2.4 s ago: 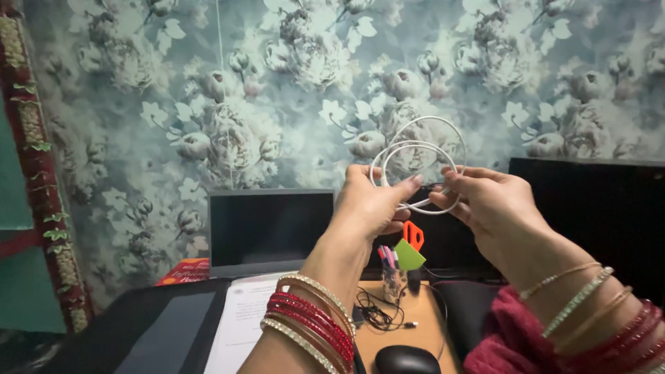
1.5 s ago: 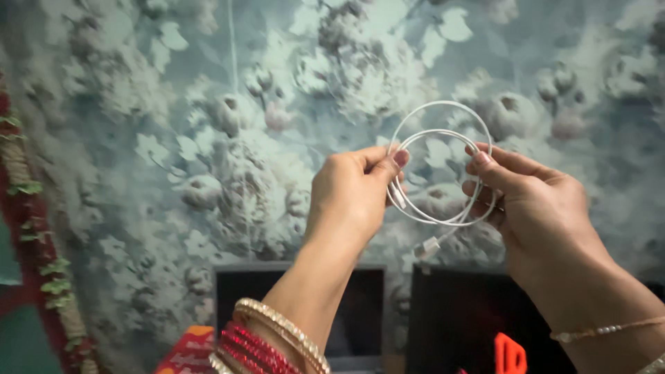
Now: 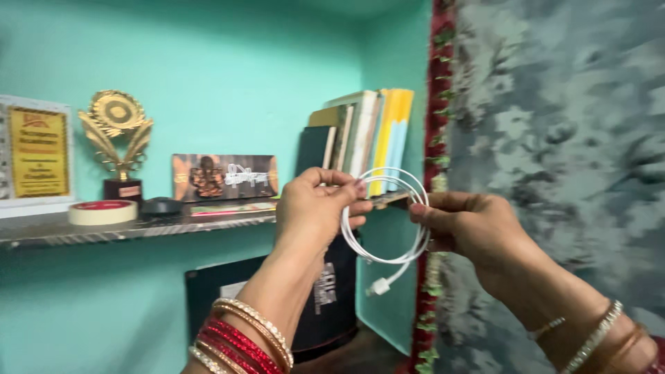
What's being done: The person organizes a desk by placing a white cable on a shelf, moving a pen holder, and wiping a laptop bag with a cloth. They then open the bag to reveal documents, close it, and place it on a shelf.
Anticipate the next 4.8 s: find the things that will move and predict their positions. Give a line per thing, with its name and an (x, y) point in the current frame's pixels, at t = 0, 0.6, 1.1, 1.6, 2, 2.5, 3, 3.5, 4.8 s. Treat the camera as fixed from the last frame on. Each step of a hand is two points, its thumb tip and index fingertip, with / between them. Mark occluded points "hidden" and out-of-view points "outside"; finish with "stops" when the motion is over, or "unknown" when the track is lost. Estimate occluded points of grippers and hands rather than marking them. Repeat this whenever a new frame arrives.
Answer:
coiled white cable: (386, 218) (195, 187) (91, 190) (9, 198) (15, 204) (41, 217) hidden hidden (44, 214)
left hand: (357, 183)/(352, 182) (176, 184)/(177, 170) (60, 188)/(72, 174) outside (17, 215)/(6, 214) (75, 231)/(31, 232) (68, 219)/(26, 221) (53, 228)/(14, 212) (48, 211)/outside
right hand: (416, 208)/(412, 208) (235, 191)/(235, 196) (142, 190)/(154, 186) (59, 200)/(64, 194) (59, 212)/(59, 209) (72, 219)/(75, 212) (73, 216)/(79, 206) (62, 224)/(74, 209) (86, 204)/(92, 198)

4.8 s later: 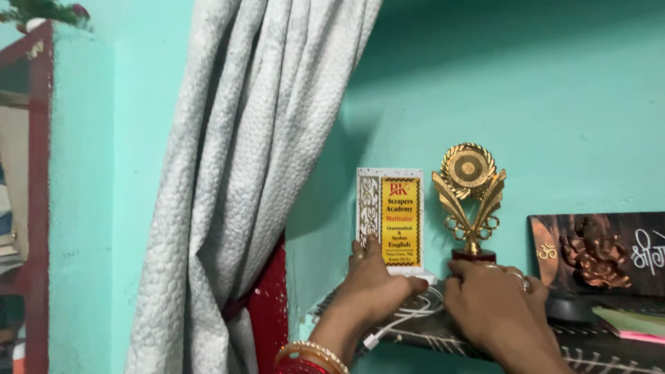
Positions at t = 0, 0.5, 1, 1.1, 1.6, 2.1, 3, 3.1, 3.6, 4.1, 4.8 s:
left hand: (421, 288)/(365, 237) (420, 271)/(367, 228) (429, 277)/(369, 231) (421, 278)/(366, 230) (414, 265)/(386, 247) (414, 264)/(387, 255) (424, 324)/(432, 298) (428, 318)/(440, 298) (440, 309)/(445, 295) (442, 317)/(440, 295) (451, 318)/(435, 284)
right hand: (453, 280)/(452, 267) (449, 280)/(454, 262) (450, 276)/(451, 250) (452, 276)/(456, 250) (448, 277)/(460, 269) (455, 284)/(460, 267) (500, 273)/(530, 277) (495, 279)/(527, 267) (479, 292)/(513, 269) (478, 294)/(517, 277) (499, 298)/(552, 280)

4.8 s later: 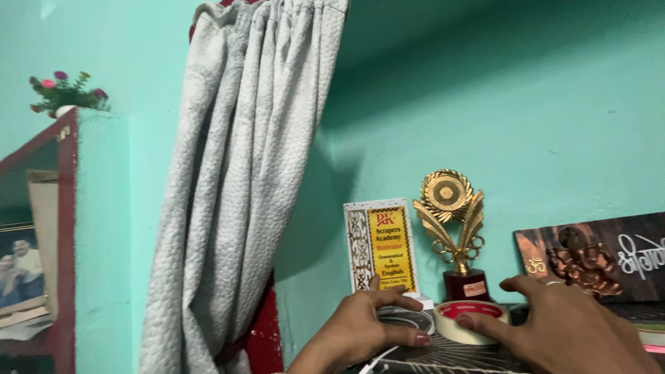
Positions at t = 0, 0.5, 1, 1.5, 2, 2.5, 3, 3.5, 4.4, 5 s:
left hand: (425, 345)/(415, 313) (418, 334)/(417, 312) (435, 325)/(413, 286) (602, 285)/(534, 220) (573, 285)/(538, 312) (626, 277)/(568, 261) outside/(618, 248) outside outside outside
right hand: (471, 322)/(526, 298) (477, 318)/(522, 292) (499, 283)/(531, 277) (601, 287)/(643, 230) (593, 336)/(578, 284) (622, 274)/(640, 236) outside outside outside outside

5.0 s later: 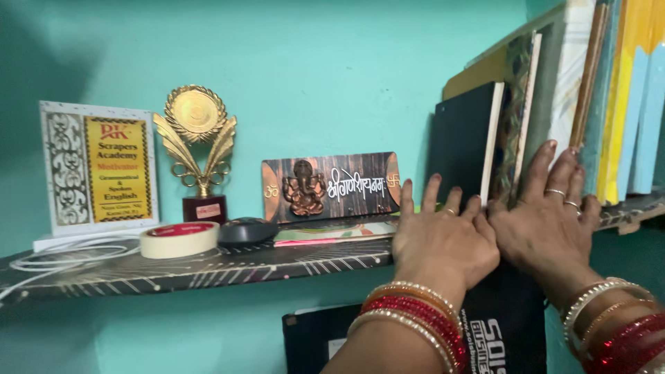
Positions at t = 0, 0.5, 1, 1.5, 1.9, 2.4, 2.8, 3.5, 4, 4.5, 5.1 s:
left hand: (481, 219)/(474, 193) (494, 220)/(482, 182) (610, 288)/(579, 218) unknown
right hand: (489, 200)/(557, 143) (508, 210)/(535, 165) (619, 281)/(629, 217) unknown

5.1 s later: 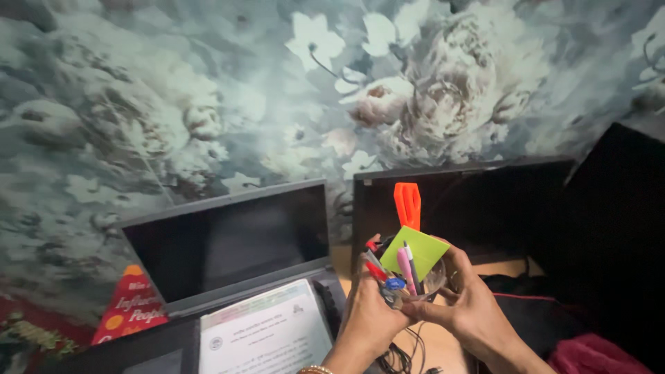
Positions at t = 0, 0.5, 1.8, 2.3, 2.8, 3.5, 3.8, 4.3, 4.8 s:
perforated metal pen holder with stationery: (412, 284) (390, 252) outside hidden hidden hidden hidden (244, 64) (550, 189)
left hand: (427, 310)/(382, 242) (414, 298)/(342, 201) unknown
right hand: (405, 307)/(423, 243) (405, 290)/(402, 209) unknown

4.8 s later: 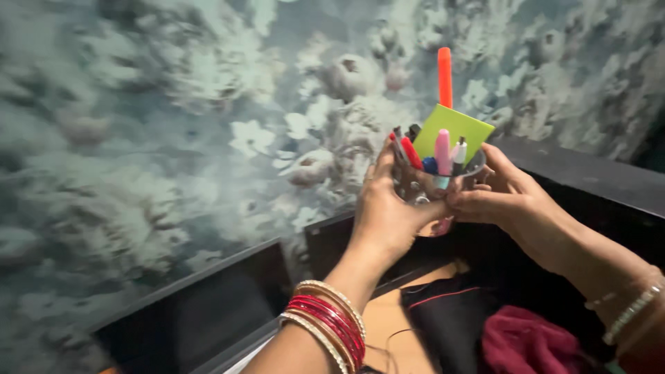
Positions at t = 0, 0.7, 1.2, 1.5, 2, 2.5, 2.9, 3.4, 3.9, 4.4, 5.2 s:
perforated metal pen holder with stationery: (436, 192) (623, 191) (663, 144) (643, 120) outside outside outside outside outside outside outside
left hand: (459, 201)/(402, 140) outside/(577, 124) outside/(599, 115) outside/(560, 97) outside/(597, 72) outside/(621, 82) outside/(616, 89) outside/(608, 89) outside/(626, 79) outside/(630, 79) outside/(620, 79)
right hand: (462, 196)/(453, 149) outside/(660, 133) outside outside outside outside outside outside outside outside outside

